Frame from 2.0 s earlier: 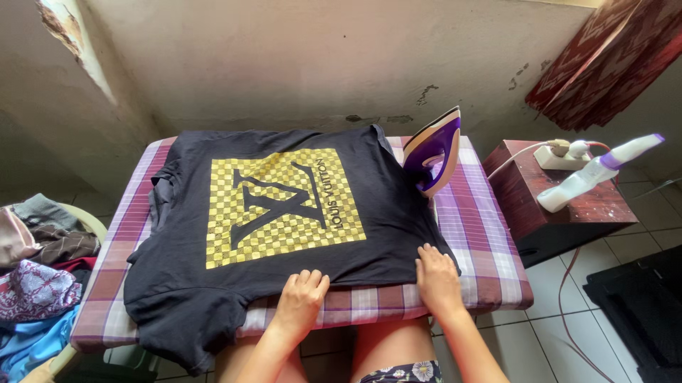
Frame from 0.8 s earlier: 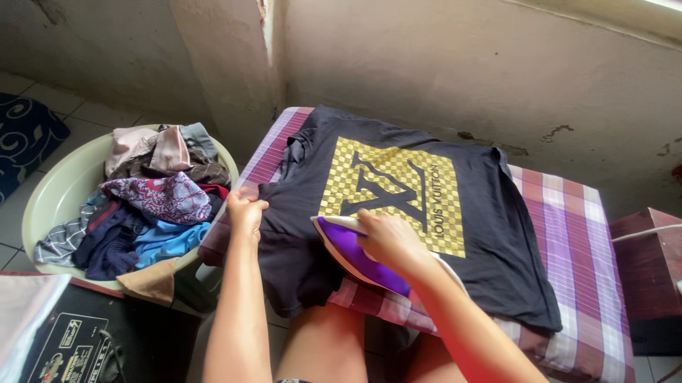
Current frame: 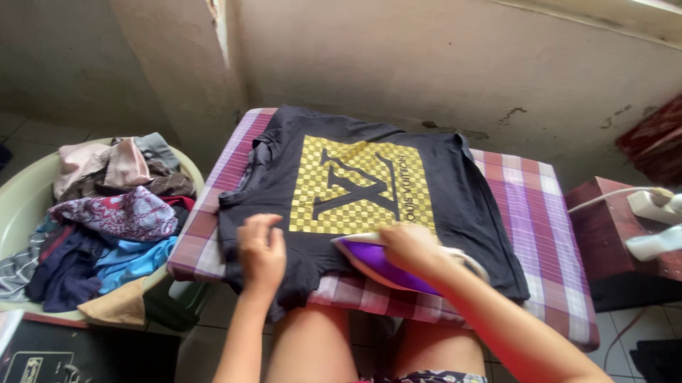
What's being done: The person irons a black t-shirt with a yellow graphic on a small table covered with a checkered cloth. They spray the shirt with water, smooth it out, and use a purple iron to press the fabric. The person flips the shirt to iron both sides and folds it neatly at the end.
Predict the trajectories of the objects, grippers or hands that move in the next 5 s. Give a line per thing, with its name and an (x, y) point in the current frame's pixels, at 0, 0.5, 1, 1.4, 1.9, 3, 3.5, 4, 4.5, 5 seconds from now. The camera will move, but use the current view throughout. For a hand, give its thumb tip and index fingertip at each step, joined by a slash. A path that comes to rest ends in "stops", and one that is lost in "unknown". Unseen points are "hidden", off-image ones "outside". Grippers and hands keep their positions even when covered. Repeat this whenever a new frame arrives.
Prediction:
black t-shirt with yellow graphic: (362, 200) (362, 200) (362, 200) (362, 200) (362, 200) (382, 218) (391, 255) (384, 251) (398, 243) (387, 249)
purple iron: (396, 264) (482, 260) (493, 224) (521, 226) (547, 172) stops
left hand: (278, 232)/(277, 220) (396, 282)/(403, 275) (401, 281)/(405, 279) (402, 283)/(405, 279) (401, 280)/(406, 275) (257, 241)/(250, 226) (301, 238)/(289, 224) (382, 182)/(383, 174) (382, 161)/(380, 161) (403, 219)/(400, 195)
right hand: (393, 244)/(389, 241) (481, 235)/(482, 230) (496, 204)/(497, 200) (533, 204)/(530, 202) (564, 171)/(571, 177) (518, 262)/(531, 269) (522, 274)/(538, 272) (505, 192)/(506, 194) (559, 183)/(557, 181) (483, 238)/(495, 221)

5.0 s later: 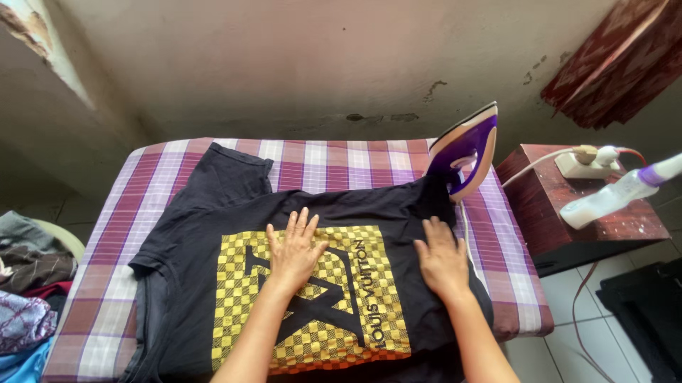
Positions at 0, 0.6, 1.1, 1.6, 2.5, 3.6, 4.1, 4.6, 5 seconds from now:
black t-shirt with yellow graphic: (318, 296) (318, 296) (318, 296) (318, 296) (318, 296) (318, 296) (301, 286) (283, 348) outside
purple iron: (464, 156) (410, 131) (209, 235) (217, 287) (383, 209) (443, 194) (463, 127) (456, 146) (455, 154)
left hand: (326, 243)/(318, 216) (156, 233)/(132, 233) (125, 241)/(119, 241) (94, 319)/(83, 311) (243, 251)/(227, 228) (275, 190)/(269, 184) (147, 248)/(145, 233) (118, 306)/(100, 297) (75, 348)/(55, 330)
right hand: (415, 243)/(425, 221) (412, 135)/(427, 128) (203, 220)/(202, 212) (206, 267)/(210, 260) (384, 205)/(382, 195) (449, 174)/(450, 172) (480, 129)/(483, 135) (461, 174)/(480, 159) (343, 263)/(334, 246)

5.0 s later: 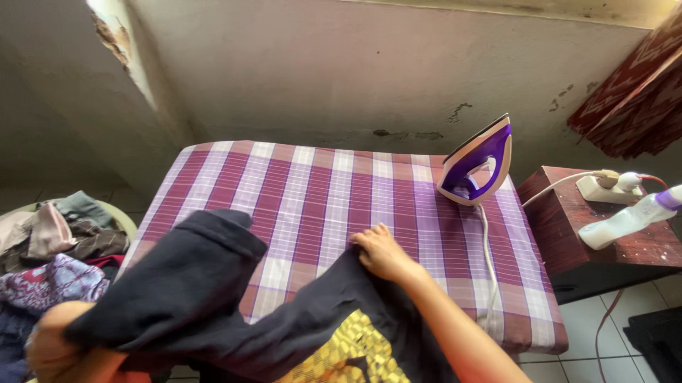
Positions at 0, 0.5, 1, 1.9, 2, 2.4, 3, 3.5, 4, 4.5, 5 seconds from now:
black t-shirt with yellow graphic: (298, 346) (275, 241) (247, 63) (308, 232) (308, 239) (307, 236) (306, 238) (308, 237) (302, 244) stops
white spray bottle with purple collar: (631, 218) (631, 218) (631, 218) (631, 218) (631, 218) (631, 218) (631, 218) (631, 218) (631, 218) (631, 218) (646, 211)
right hand: (363, 254)/(355, 239) (543, 76)/(532, 71) (607, 56)/(588, 50) (493, 310)/(486, 307) (491, 323)/(480, 317) (451, 275)/(469, 277) (461, 270)/(474, 274) (475, 275)/(487, 282) (438, 268)/(456, 256) (446, 265)/(459, 246) (657, 179)/outside

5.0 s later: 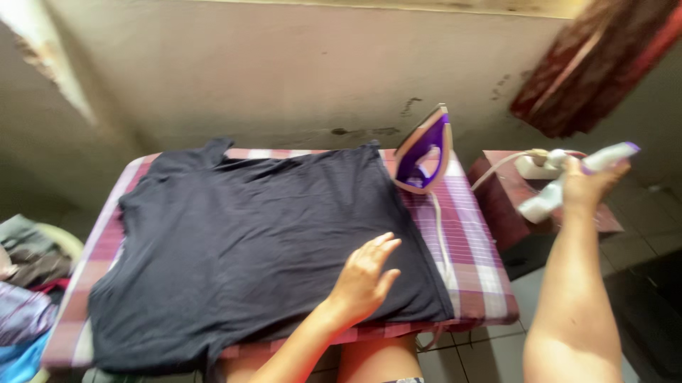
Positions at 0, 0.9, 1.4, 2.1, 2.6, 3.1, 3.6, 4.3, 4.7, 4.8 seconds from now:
purple iron: (424, 153) (424, 153) (424, 153) (424, 153) (424, 153) (416, 152) (301, 288) (203, 304) (395, 272) (419, 270)
white spray bottle with purple collar: (565, 186) (375, 295) (398, 336) (543, 203) (567, 185) (541, 210) stops
left hand: (393, 274)/(392, 241) (202, 300)/(195, 283) (230, 295)/(225, 277) (399, 272)/(401, 249) (348, 264)/(347, 242) (224, 277)/(215, 260) (110, 341)/(80, 344) (67, 347)/(53, 341) (200, 309)/(193, 295) (205, 309)/(197, 296)
right hand: (568, 157)/(627, 152) (361, 238)/(357, 245) (378, 283)/(376, 277) (551, 172)/(599, 175) (574, 173)/(649, 171) (421, 154)/(435, 151) (289, 283)/(292, 268) (192, 292)/(192, 287) (388, 255)/(390, 249) (408, 252)/(412, 245)

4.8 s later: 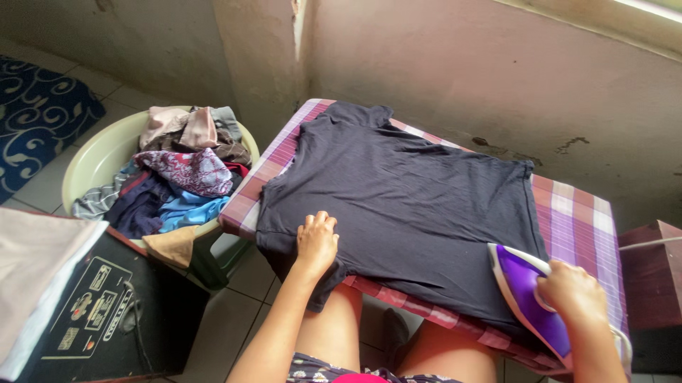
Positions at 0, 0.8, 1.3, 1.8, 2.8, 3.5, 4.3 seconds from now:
purple iron: (541, 298) (424, 214) (362, 189) (325, 182) (353, 143) (526, 209) (524, 218)
left hand: (336, 236)/(333, 223) (307, 236)/(296, 219) (306, 236)/(294, 222) (301, 237)/(290, 232) (313, 212)/(307, 204) (328, 215)/(324, 207) (429, 212)/(422, 185)
right hand: (538, 276)/(542, 272) (425, 202)/(426, 197) (361, 177)/(360, 173) (324, 165)/(325, 168) (355, 127)/(355, 130) (529, 194)/(533, 192) (526, 203)/(525, 201)

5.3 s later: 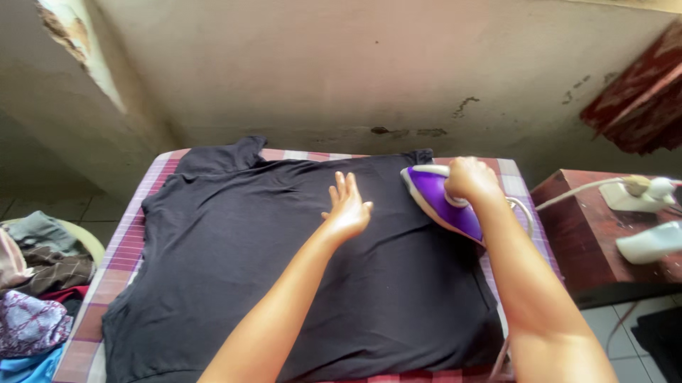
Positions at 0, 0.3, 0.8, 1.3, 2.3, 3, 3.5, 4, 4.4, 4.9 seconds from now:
black t-shirt with yellow graphic: (293, 261) (293, 261) (293, 261) (293, 261) (293, 261) (293, 261) (293, 261) (310, 275) (315, 231) (312, 224)
purple iron: (450, 200) (451, 303) (514, 193) (496, 183) (503, 179) (500, 179) (505, 184) stops
left hand: (371, 207)/(347, 175) (362, 293)/(348, 245) (377, 306)/(361, 264) (390, 270)/(370, 232) (368, 291)/(360, 258) (389, 285)/(383, 256) (322, 375)/(318, 326) (221, 376)/(228, 354) (173, 235)/(178, 213) (176, 250)/(139, 246)
right hand: (453, 183)/(452, 179) (453, 279)/(453, 273) (523, 188)/(529, 186) (510, 182)/(518, 188) (493, 180)/(520, 180) (489, 186)/(519, 176) (476, 277)/(501, 263) (500, 323)/(485, 307) (506, 265)/(487, 239) (459, 243)/(479, 238)

